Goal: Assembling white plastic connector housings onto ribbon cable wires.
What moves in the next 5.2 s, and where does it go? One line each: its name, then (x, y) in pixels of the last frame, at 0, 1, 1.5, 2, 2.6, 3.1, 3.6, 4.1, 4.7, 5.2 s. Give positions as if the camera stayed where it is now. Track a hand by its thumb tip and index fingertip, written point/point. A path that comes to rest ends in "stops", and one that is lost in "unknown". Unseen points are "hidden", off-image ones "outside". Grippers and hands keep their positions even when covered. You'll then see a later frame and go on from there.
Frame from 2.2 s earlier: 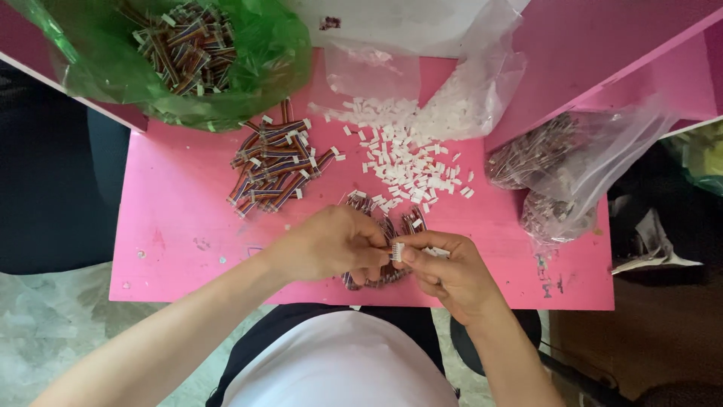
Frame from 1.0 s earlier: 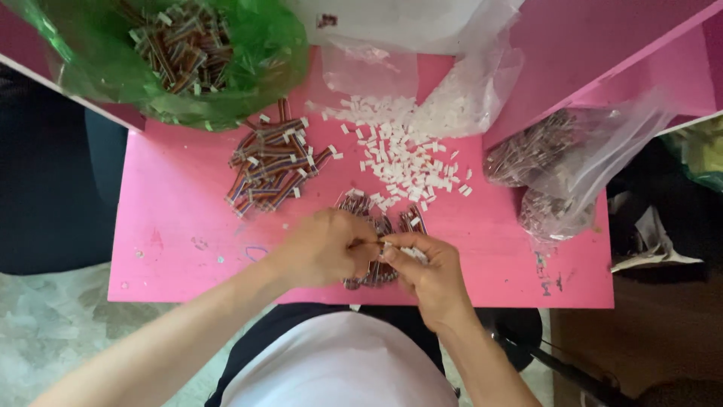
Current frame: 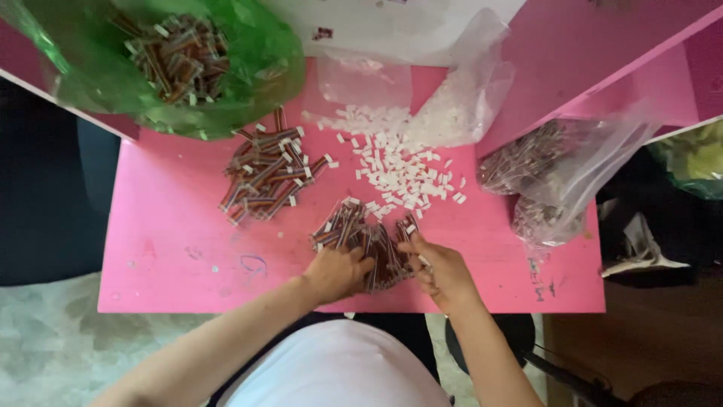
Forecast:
multicolored ribbon cable: hidden (375, 258) (380, 272) (382, 259) (372, 265) (356, 264) (362, 263) (364, 264) (358, 267) (356, 269)
handful of white connector housings: (424, 261) hidden hidden (432, 264) (436, 274) (445, 279) (446, 281) stops
left hand: (358, 289)/(365, 268) (381, 261)/(386, 261) (405, 252)/(412, 261) (392, 263)/(398, 273) (388, 259)/(397, 267) (383, 261)/(386, 270) (386, 258)/(387, 269) (385, 263)/(386, 272) stops
right hand: (424, 242)/(410, 246) (386, 270)/(382, 271) (409, 232)/(399, 234) (425, 238)/(408, 234) (415, 243)/(398, 244) (417, 256)/(404, 247) (418, 258)/(406, 249) (418, 258)/(404, 249) (414, 262)/(400, 253) (416, 262)/(403, 256)

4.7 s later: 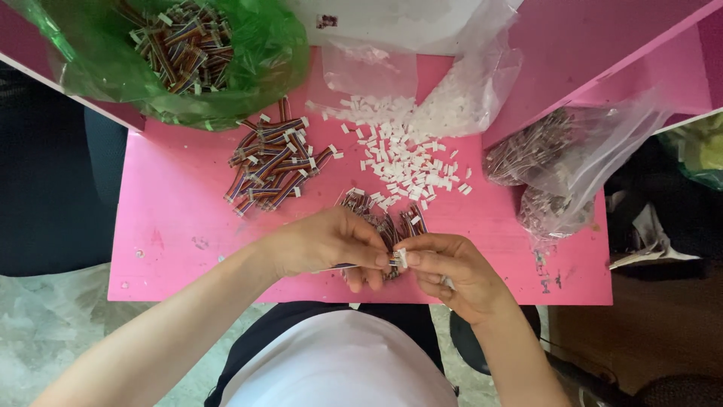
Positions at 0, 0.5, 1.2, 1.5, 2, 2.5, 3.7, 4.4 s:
multicolored ribbon cable: (357, 266) (356, 268) (355, 271) (363, 266) (373, 253) (372, 252) (366, 240) hidden
white plastic connector housing: (400, 259) (401, 262) (395, 262) (393, 258) (394, 249) (399, 244) (386, 239) hidden
handful of white connector housings: (447, 283) (445, 284) (442, 287) (428, 257) (428, 260) (434, 252) (417, 249) (401, 273)
left hand: (382, 265)/(384, 274) (381, 266)/(384, 274) (382, 269)/(381, 275) (382, 267)/(379, 274) (382, 259)/(377, 266) (381, 237)/(384, 254) (370, 246)/(362, 251) (349, 233)/(345, 241)
right hand: (413, 260)/(399, 251) (415, 261)/(402, 254) (410, 260)/(398, 252) (404, 260)/(397, 250) (397, 255)/(396, 247) (405, 251)/(400, 240) (391, 243)/(387, 235) (389, 254)/(377, 253)

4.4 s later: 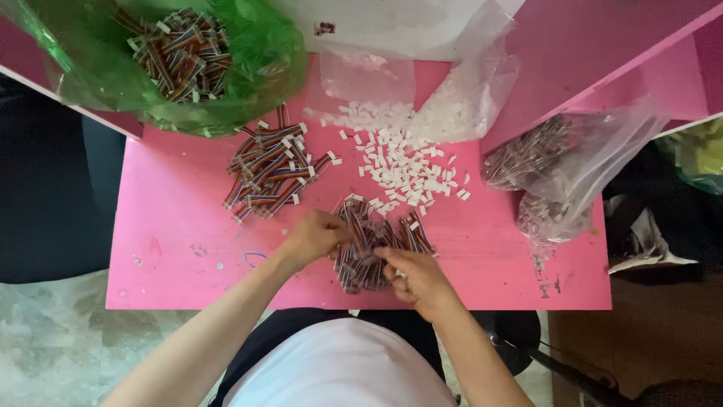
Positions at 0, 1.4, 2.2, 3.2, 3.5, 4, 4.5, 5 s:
multicolored ribbon cable: (358, 232) (375, 275) (372, 271) (368, 281) (368, 280) (369, 268) (362, 246) (366, 259)
white plastic connector housing: hidden hidden hidden hidden hidden hidden (385, 233) (394, 248)
handful of white connector housings: (401, 274) hidden hidden hidden hidden hidden (421, 269) (423, 289)
left hand: (350, 234)/(346, 241) (390, 252)/(404, 257) (395, 253)/(403, 259) (384, 258)/(400, 266) (390, 258)/(402, 263) (391, 251)/(398, 256) (375, 241)/(388, 242) (380, 256)/(390, 261)
right hand: (390, 255)/(378, 254) (398, 229)/(385, 239) (401, 232)/(396, 233) (400, 240)/(384, 239) (394, 239)/(390, 242) (407, 232)/(399, 240) (415, 239)/(401, 227) (401, 258)/(387, 253)

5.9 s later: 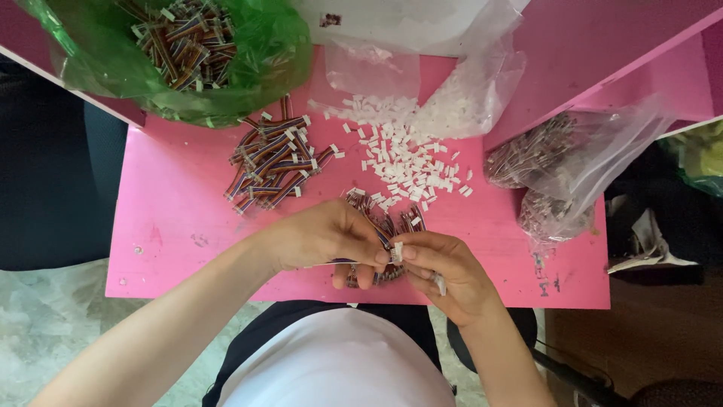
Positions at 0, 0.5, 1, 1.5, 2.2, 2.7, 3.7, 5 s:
multicolored ribbon cable: (352, 261) (367, 256) (366, 257) (367, 249) (364, 242) (365, 241) (374, 226) (314, 180)
white plastic connector housing: (396, 253) (396, 250) (392, 254) (390, 248) (388, 239) (385, 241) (391, 231) (335, 175)
handful of white connector housings: (438, 283) (440, 284) (436, 283) (422, 250) (414, 246) (410, 248) (416, 240) hidden
left hand: (382, 258)/(380, 270) (383, 257)/(380, 267) (384, 261)/(377, 270) (376, 247)/(372, 261) (369, 250)/(361, 260) (366, 250)/(360, 256) (368, 237)/(370, 229) (325, 176)/(325, 178)
right hand: (411, 251)/(396, 246) (410, 250)/(398, 243) (406, 256)/(395, 246) (398, 248)/(394, 241) (395, 246)/(390, 238) (386, 250)/(382, 244) (401, 236)/(395, 227) (405, 223)/(399, 236)

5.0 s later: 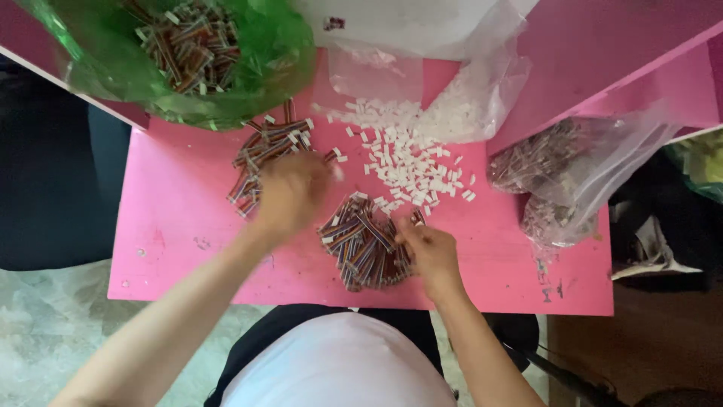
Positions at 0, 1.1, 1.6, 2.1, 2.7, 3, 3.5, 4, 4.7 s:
multicolored ribbon cable: (315, 177) (320, 142) stops
multicolored ribbon cable: hidden (388, 222) (378, 264) (373, 268) (371, 257) (367, 263) (363, 259) (356, 261) (363, 258)
white plastic connector housing: (337, 173) (333, 129) stops
handful of white connector housings: hidden hidden hidden hidden (420, 260) (414, 264) (416, 279) (433, 273) (432, 274)
left hand: (326, 173)/(327, 176) (386, 224)/(397, 224) (392, 238)/(403, 247) (402, 244)/(411, 254) (380, 253)/(390, 260) (379, 260)/(387, 270) (374, 255)/(385, 259) (374, 260)/(378, 266) (379, 259)/(377, 269)
right hand: (406, 221)/(400, 235) (381, 254)/(378, 262) (414, 220)/(394, 233) (398, 227)/(392, 226) (411, 234)/(396, 225) (407, 233)/(396, 229) (394, 262)/(379, 248) (412, 254)/(396, 247) (409, 250)/(392, 245)

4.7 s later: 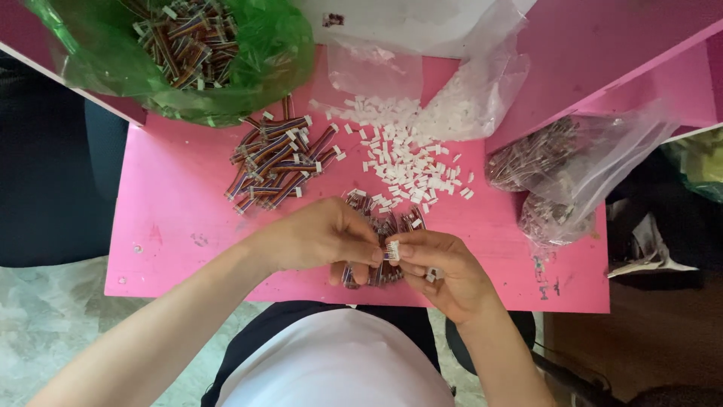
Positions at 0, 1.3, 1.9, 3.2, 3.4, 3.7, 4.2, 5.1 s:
multicolored ribbon cable: (364, 258) (369, 243) (369, 240) (368, 247) (371, 246) (372, 248) (373, 242) (369, 248)
white plastic connector housing: (392, 252) (391, 240) (389, 236) (385, 242) stops
handful of white connector housings: (433, 274) (422, 251) (421, 248) (420, 248) (422, 246) (422, 247) (421, 242) (418, 248)
left hand: (380, 258)/(378, 268) (374, 251)/(364, 252) (372, 247)/(367, 252) (367, 234)/(367, 241) (367, 243)/(368, 242) (368, 243)/(367, 239) (367, 241)/(365, 239) (375, 239)/(374, 249)
right hand: (410, 249)/(393, 245) (391, 246)/(390, 237) (389, 247)/(385, 239) (392, 247)/(385, 238) (398, 246)/(391, 236) (394, 248)/(387, 237) (397, 242)/(391, 233) (392, 248)/(388, 241)

